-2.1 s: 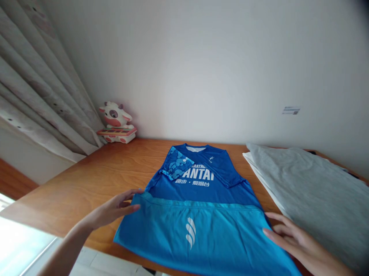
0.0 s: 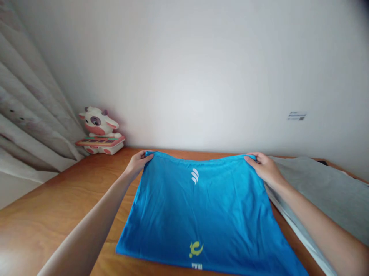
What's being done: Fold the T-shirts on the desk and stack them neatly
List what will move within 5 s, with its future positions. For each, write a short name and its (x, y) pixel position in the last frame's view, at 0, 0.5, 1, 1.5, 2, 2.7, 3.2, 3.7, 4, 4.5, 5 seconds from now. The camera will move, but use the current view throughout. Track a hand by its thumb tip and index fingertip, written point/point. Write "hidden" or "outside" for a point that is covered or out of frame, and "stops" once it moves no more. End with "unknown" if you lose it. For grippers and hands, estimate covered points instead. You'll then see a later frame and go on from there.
blue marathon T-shirt: (199, 213) (202, 205) (200, 210) (198, 260) (197, 242) (202, 230) (305, 228) outside outside outside outside
left hand: (156, 154)/(154, 154) (166, 154)/(165, 149) (181, 196)/(175, 181) (168, 237)/(168, 217) (170, 185)/(165, 177) (177, 179)/(176, 177) (248, 144)/(240, 140) outside outside outside (313, 180)/(301, 169)
right hand: (244, 156)/(245, 156) (236, 161)/(239, 155) (216, 194)/(222, 182) (226, 224)/(232, 208) (231, 193)/(237, 184) (241, 201)/(240, 200) outside outside outside outside outside

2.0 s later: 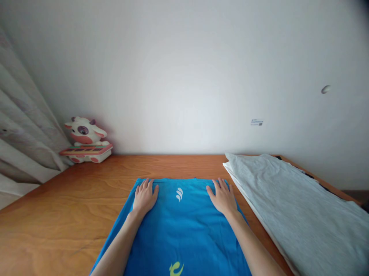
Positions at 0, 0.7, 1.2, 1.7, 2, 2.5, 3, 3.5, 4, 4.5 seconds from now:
blue marathon T-shirt: (180, 228) (184, 218) (241, 197) (322, 198) (335, 199) (359, 216) (277, 197) stops
left hand: (157, 185)/(153, 179) (164, 179)/(163, 178) (216, 145)/(212, 142) (338, 217)/(329, 210) outside/(305, 262) (306, 200)/(299, 195) (266, 170)/(260, 163) (297, 203)/(294, 195) (197, 190)/(200, 184) (178, 195)/(182, 188)
right hand: (209, 186)/(214, 179) (215, 191)/(215, 191) (300, 204)/(283, 194) outside (366, 213)/outside (348, 215)/(351, 205) (316, 218)/(325, 211) (322, 205)/(332, 200) (251, 186)/(250, 180) (201, 193)/(199, 193)

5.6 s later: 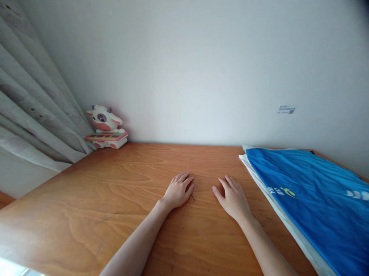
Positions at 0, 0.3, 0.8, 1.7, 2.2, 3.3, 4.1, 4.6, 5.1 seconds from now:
blue marathon T-shirt: (314, 199) (314, 199) (314, 199) (314, 199) (368, 227) hidden (136, 165) (108, 174) (131, 170)
left hand: (192, 186)/(193, 178) (194, 184)/(194, 179) (193, 184)/(195, 179) (191, 183)/(193, 177) (215, 205)/(219, 201) (208, 201)/(183, 165) (139, 157)/(139, 146) (150, 171)/(143, 159) (194, 194)/(198, 191)
right hand: (216, 188)/(219, 179) (215, 188)/(220, 179) (215, 185)/(219, 179) (220, 183)/(217, 181) (311, 193)/(309, 189) (215, 165)/(211, 167) (239, 185)/(241, 184) (237, 186)/(238, 185) (276, 194)/(272, 196)

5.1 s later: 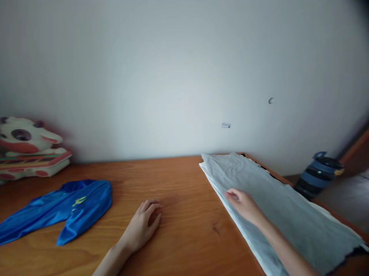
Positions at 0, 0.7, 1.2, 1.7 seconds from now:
light grey T-shirt: (274, 209) (268, 209) (265, 201) (172, 228)
left hand: (159, 213)/(163, 208) (160, 214)/(163, 214) (162, 215)/(157, 193) (159, 231)/(147, 193)
right hand: (224, 193)/(223, 196) (260, 188)/(260, 193) (218, 157)/(217, 161) (179, 156)/(178, 162)

